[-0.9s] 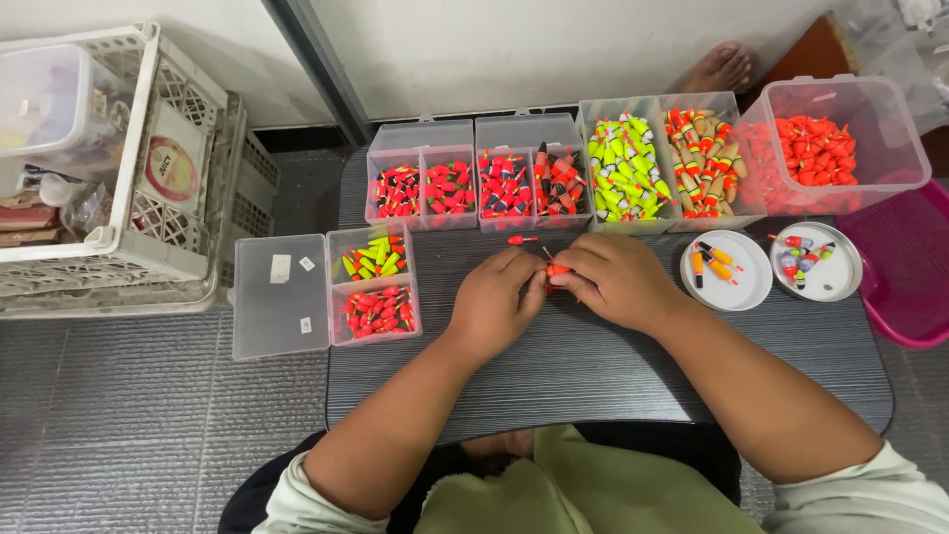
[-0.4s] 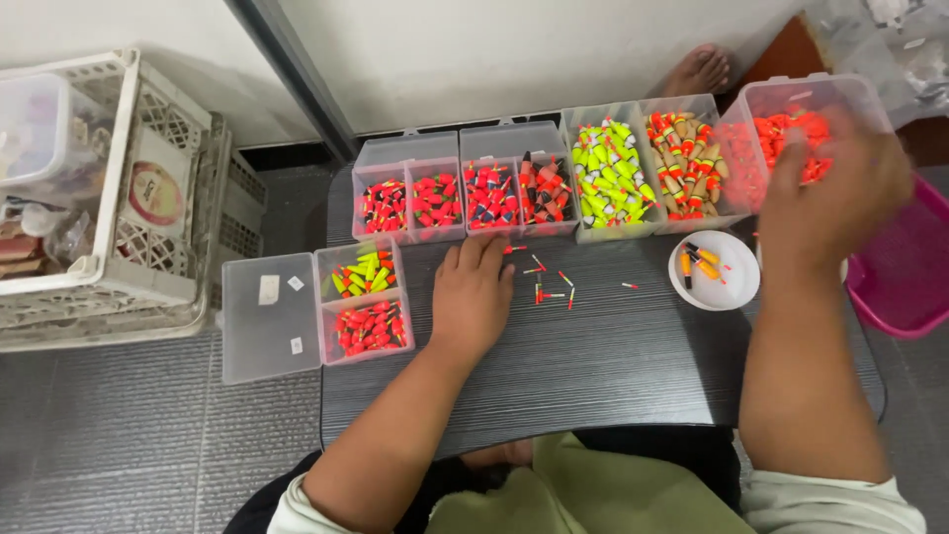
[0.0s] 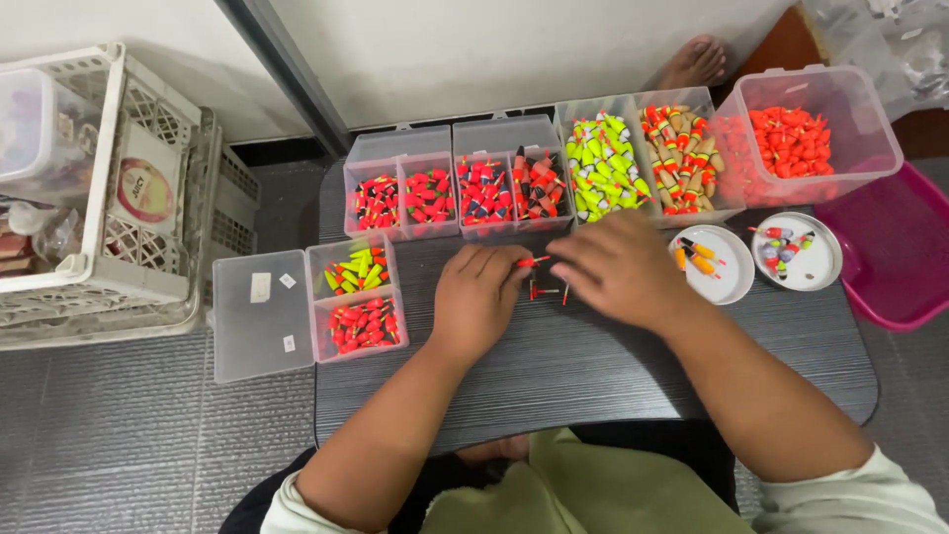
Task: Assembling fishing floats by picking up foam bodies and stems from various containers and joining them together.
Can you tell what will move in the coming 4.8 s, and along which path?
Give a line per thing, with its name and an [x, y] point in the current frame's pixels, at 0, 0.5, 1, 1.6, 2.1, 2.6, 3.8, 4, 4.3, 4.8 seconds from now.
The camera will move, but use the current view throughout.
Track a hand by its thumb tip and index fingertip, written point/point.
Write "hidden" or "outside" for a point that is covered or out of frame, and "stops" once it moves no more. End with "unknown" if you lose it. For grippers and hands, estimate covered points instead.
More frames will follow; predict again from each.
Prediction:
red foam float: [528, 263] [529, 276] [530, 277] [500, 297] hidden hidden hidden hidden hidden hidden
bunch of small float stems: [547, 291] [547, 291] [547, 291] [547, 291] [547, 303] [608, 310] [606, 302] stops
white dish with orange floats: [712, 264] [712, 264] [712, 264] [712, 264] [712, 264] [712, 264] [514, 289] [482, 286] [454, 292] [454, 292]
round lid with multicolored floats: [796, 251] [796, 251] [796, 251] [796, 251] [796, 251] [796, 251] [796, 251] [796, 251] [796, 251] [773, 250]
left hand: [529, 268]/[526, 256] [530, 282]/[529, 265] [537, 284]/[529, 269] [498, 305]/[494, 287] [386, 345]/[360, 333] [387, 352]/[364, 341] [556, 420]/[542, 368] [515, 391]/[479, 344] [518, 374]/[489, 318] [530, 373]/[500, 318]
right hand: [554, 264]/[553, 247] [546, 277]/[543, 266] [549, 277]/[542, 270] [540, 288]/[537, 283] [555, 305]/[542, 290] [609, 329]/[598, 307] [552, 341]/[542, 326] [519, 328]/[509, 314] [615, 300]/[618, 280] [757, 294]/[762, 286]

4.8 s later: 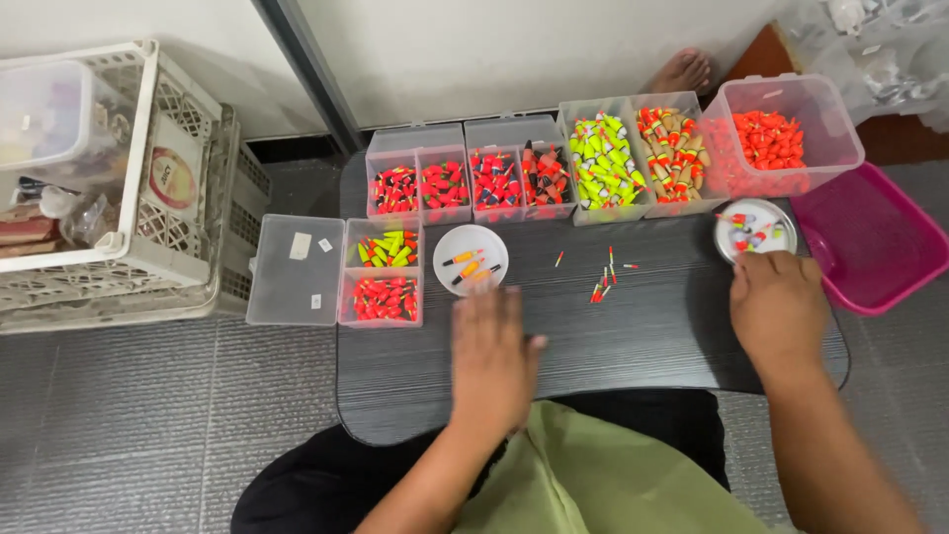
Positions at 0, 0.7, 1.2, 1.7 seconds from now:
round lid with multicolored floats: [755, 233] [548, 249] stops
left hand: [541, 338]/[514, 289] [688, 324]/[651, 271] [659, 343]/[620, 282] [468, 229]/[454, 183]
right hand: [741, 272]/[746, 264] [576, 306]/[560, 285] [578, 270]/[579, 241] [759, 153]/[705, 124]

